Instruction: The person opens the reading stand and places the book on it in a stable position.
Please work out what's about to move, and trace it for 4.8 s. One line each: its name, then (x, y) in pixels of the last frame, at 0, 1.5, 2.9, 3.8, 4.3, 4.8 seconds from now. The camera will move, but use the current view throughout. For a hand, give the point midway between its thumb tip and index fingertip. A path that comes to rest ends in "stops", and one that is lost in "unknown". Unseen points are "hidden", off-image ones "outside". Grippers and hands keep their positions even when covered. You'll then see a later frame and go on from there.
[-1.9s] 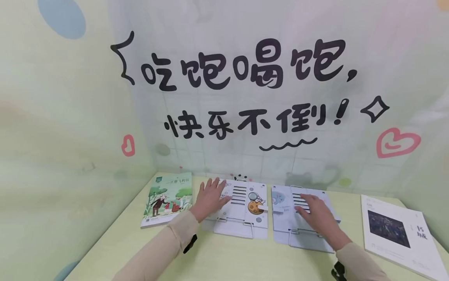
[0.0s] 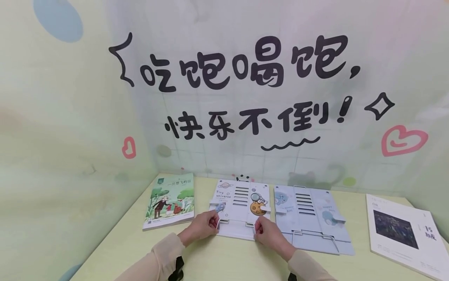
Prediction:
left hand: (212, 229) (210, 227) (208, 197) (207, 194) stops
right hand: (250, 233) (258, 225) (262, 204) (263, 195) stops

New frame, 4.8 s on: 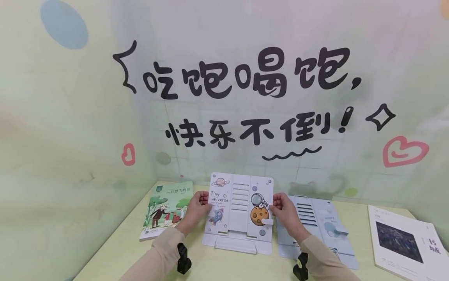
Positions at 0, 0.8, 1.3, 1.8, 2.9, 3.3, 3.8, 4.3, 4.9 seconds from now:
white reading stand with astronaut print: (239, 210) (239, 211) (239, 212) (240, 213) (236, 217) (230, 225) (227, 234) (222, 239) (221, 240)
left hand: (204, 200) (203, 202) (208, 174) (240, 177) (239, 186) (233, 195) (231, 204) (227, 210) (225, 211)
right hand: (264, 203) (265, 205) (266, 207) (266, 208) (272, 206) (268, 208) (262, 210) (260, 218) (260, 221)

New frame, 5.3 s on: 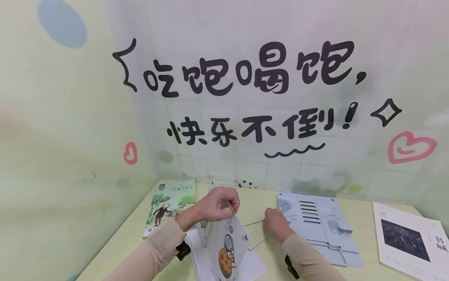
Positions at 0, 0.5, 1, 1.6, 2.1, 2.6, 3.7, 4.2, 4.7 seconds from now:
white reading stand with astronaut print: (222, 239) (224, 240) (228, 241) (229, 237) (228, 237) (229, 238) (229, 240) stops
left hand: (226, 210) (229, 212) (233, 210) (232, 204) (232, 205) (232, 206) (236, 208) (241, 210) (245, 211)
right hand: (263, 219) (263, 220) (272, 223) (278, 229) (273, 231) (256, 248) (248, 257) stops

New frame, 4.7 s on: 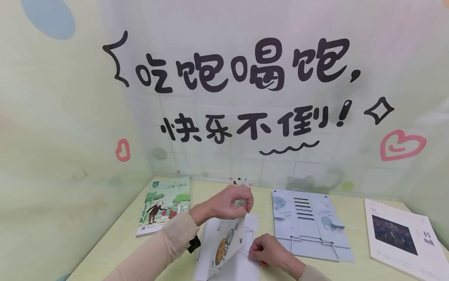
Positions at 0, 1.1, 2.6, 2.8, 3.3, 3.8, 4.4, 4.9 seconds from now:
white reading stand with astronaut print: (227, 240) (228, 240) (233, 224) (233, 216) (230, 203) (233, 199) (235, 198) (236, 196)
left hand: (240, 209) (243, 210) (225, 181) (213, 179) (198, 185) (199, 185) (201, 184) (202, 183)
right hand: (243, 256) (245, 258) (236, 246) (249, 230) (257, 202) (258, 195) (260, 193) (260, 192)

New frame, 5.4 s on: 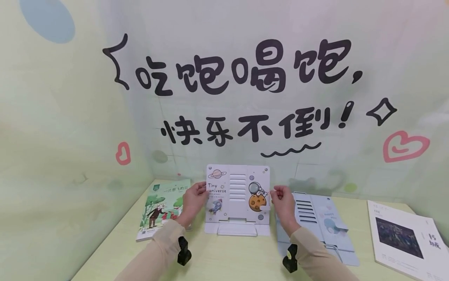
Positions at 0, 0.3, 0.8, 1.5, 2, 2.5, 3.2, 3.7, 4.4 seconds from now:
green illustrated book: (166, 208) (166, 208) (166, 208) (167, 208) (166, 208) (161, 204) (162, 199) (193, 185) (235, 170)
left hand: (201, 187) (182, 189) (136, 208) (136, 216) (138, 216) (133, 220) (132, 216) (164, 199) (204, 180)
right hand: (265, 190) (249, 191) (190, 226) (183, 232) (185, 231) (186, 227) (182, 219) (214, 205) (254, 191)

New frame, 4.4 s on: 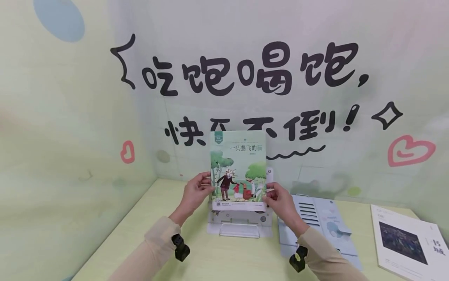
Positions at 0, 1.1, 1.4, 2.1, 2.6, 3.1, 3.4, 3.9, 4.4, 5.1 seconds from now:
green illustrated book: (239, 171) (242, 169) (241, 169) (241, 174) (238, 180) (239, 191) stops
left hand: (207, 181) (211, 178) (210, 178) (210, 182) (209, 188) (210, 197) (209, 199) (208, 196) (240, 205) (285, 245)
right hand: (258, 193) (259, 192) (258, 189) (257, 195) (256, 199) (255, 202) (255, 201) (263, 197) (311, 211) (339, 247)

